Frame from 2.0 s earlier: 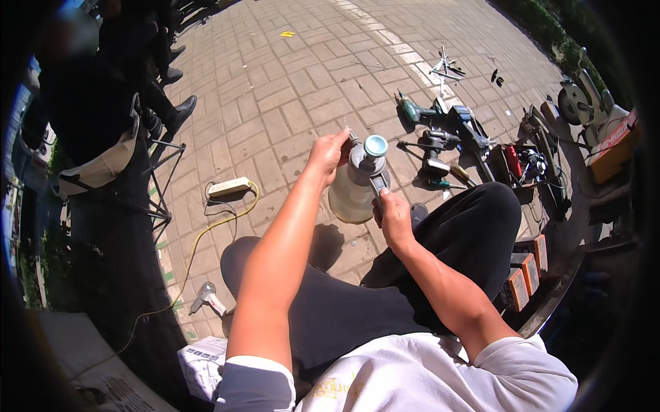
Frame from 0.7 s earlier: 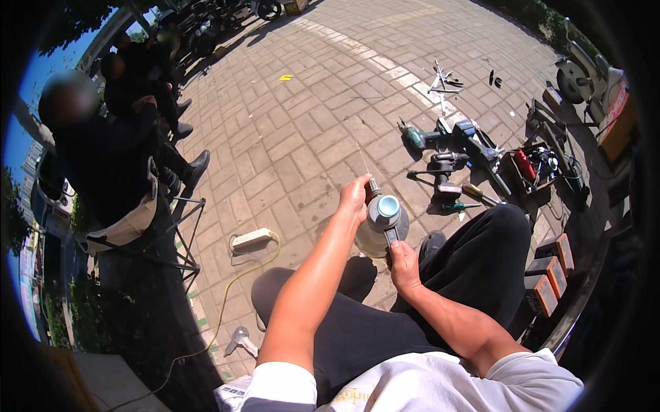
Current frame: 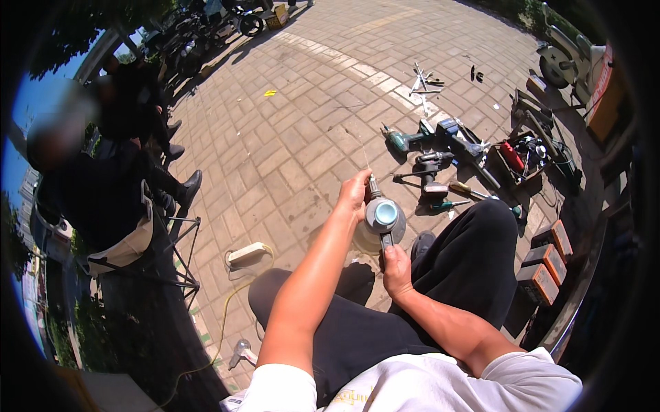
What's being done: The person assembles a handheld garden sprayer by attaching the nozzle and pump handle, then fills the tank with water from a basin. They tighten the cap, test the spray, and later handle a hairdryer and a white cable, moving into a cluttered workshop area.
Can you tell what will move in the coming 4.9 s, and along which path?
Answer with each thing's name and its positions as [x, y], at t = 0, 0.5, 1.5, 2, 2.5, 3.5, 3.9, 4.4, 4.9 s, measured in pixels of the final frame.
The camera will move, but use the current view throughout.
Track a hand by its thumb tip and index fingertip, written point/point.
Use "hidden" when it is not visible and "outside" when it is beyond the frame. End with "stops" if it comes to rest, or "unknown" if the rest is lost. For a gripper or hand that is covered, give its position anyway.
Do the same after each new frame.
translucent pump sprayer with grey handle: [379, 224] [389, 217] [377, 221] [364, 216] [363, 194] [339, 210] [338, 210] [327, 215] [339, 211]
small grey sprayer cap: hidden hidden hidden hidden [337, 147] [318, 152] [317, 152] [307, 159] [318, 151]
left hand: [369, 170]/[372, 176] [382, 166]/[387, 171] [360, 165]/[367, 169] [332, 158]/[345, 159] [311, 212]/[326, 216] [286, 252]/[298, 244] stops
right hand: [388, 245]/[385, 260] [399, 241]/[395, 255] [391, 241]/[388, 256] [413, 217]/[395, 235] [432, 187]/[416, 204] [430, 163]/[423, 184] [429, 165]/[422, 186] unknown

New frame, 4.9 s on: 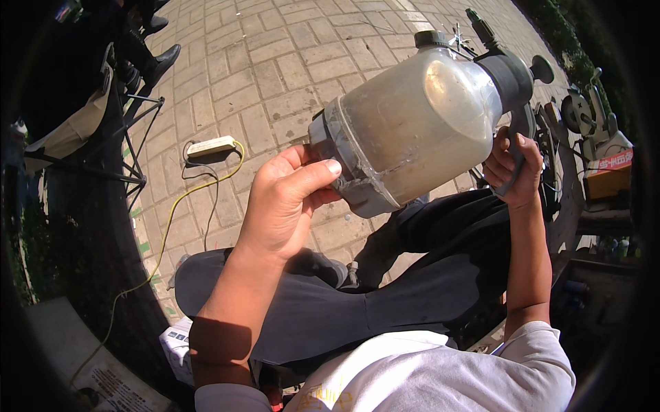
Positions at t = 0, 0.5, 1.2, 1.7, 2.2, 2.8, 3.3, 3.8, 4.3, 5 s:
translucent pump sprayer with grey handle: [420, 125] [421, 125] [426, 123] [429, 123] [421, 130] [419, 123] [387, 133] [388, 88] [400, 54] [42, 204]
small grey sprayer cap: [430, 40] [432, 40] [439, 37] [443, 37] [434, 42] [421, 46] [360, 107] hidden hidden hidden
left hand: [333, 161]/[342, 150] [336, 164]/[344, 154] [342, 158]/[343, 151] [341, 157]/[342, 149] [303, 133]/[327, 155] [291, 137]/[324, 149] [320, 133]/[315, 132] [191, 378]/[205, 383] outside outside
right hand: [521, 133]/[507, 147] [522, 135]/[508, 148] [522, 144]/[511, 151] [524, 149]/[512, 153] [522, 150]/[509, 155] [516, 146]/[504, 154] [416, 159]/[415, 157] [427, 90]/[425, 86] [432, 32]/[426, 31] [39, 182]/[43, 174]

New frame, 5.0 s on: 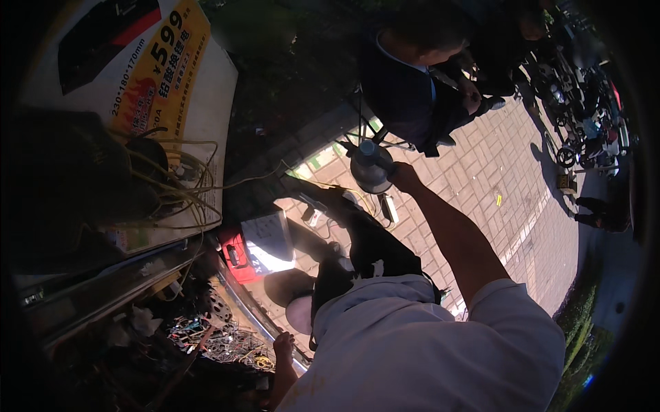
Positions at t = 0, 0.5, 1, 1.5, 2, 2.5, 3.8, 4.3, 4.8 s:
translucent pump sprayer with grey handle: [370, 166] [300, 45] outside outside outside outside [425, 5] [421, 20] [414, 30]
left hand: [287, 333]/[290, 333] [297, 289]/[299, 290] [253, 178]/[255, 181] outside outside outside [441, 11]/[431, 10] [430, 25]/[426, 27] [422, 35]/[419, 38]
right hand: [388, 178]/[390, 171] [313, 46]/[318, 50] outside outside outside outside outside/[415, 1] [411, 14]/[412, 18] [403, 23]/[405, 27]

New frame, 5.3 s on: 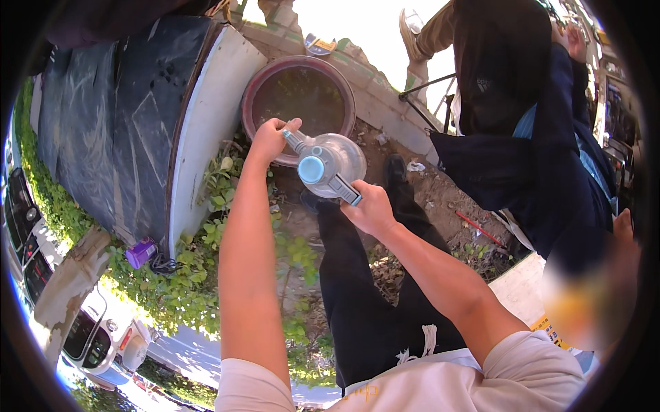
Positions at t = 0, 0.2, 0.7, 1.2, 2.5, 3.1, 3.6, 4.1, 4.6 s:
translucent pump sprayer with grey handle: [330, 167] [331, 160] [330, 145] [333, 146] [331, 163] [324, 178] [324, 182] [330, 180] [328, 177]
small grey sprayer cap: hidden [263, 122] [224, 156] [243, 182] [147, 172] stops
left hand: [299, 125]/[290, 128] [279, 119]/[260, 119] [237, 158]/[220, 149] [255, 180]/[243, 176] [243, 192]/[242, 190] [290, 211]/[301, 210] [280, 220]/[290, 217] [285, 211]/[295, 216] [285, 202]/[294, 212]
right hand: [344, 205]/[348, 193] [344, 192]/[349, 184] [338, 160]/[342, 155] [342, 148]/[347, 151] [345, 154]/[350, 157] [365, 152]/[372, 155] [377, 141]/[376, 155] [386, 146]/[388, 156] [384, 145]/[386, 156]

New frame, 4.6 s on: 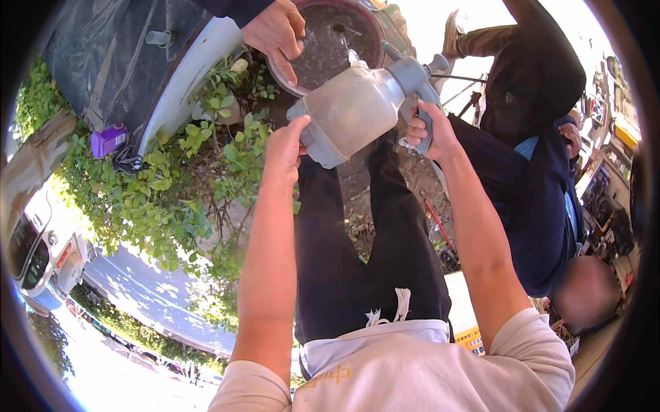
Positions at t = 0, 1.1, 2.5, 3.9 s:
translucent pump sprayer with grey handle: [358, 108] [343, 116] [344, 114] [360, 103]
left hand: [305, 117]/[307, 132] [281, 137]/[286, 143] [278, 134]/[284, 139] [148, 53]/[135, 54]

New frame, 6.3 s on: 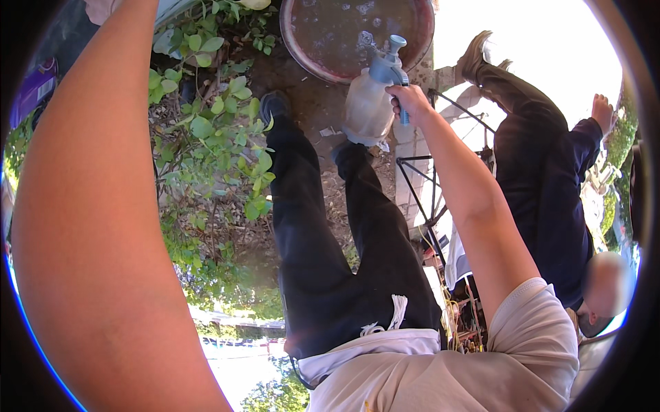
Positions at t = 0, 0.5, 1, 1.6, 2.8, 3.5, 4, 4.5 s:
translucent pump sprayer with grey handle: [373, 98] [373, 98] [373, 98] [372, 98] [387, 104] [392, 96] [388, 104] [389, 115]
right hand: [387, 89]/[393, 96] [386, 88]/[391, 96] [386, 91]/[391, 97] [385, 90]/[390, 97] [400, 89]/[408, 96] [410, 95]/[416, 101] [406, 103]/[411, 111] [404, 103]/[413, 110]

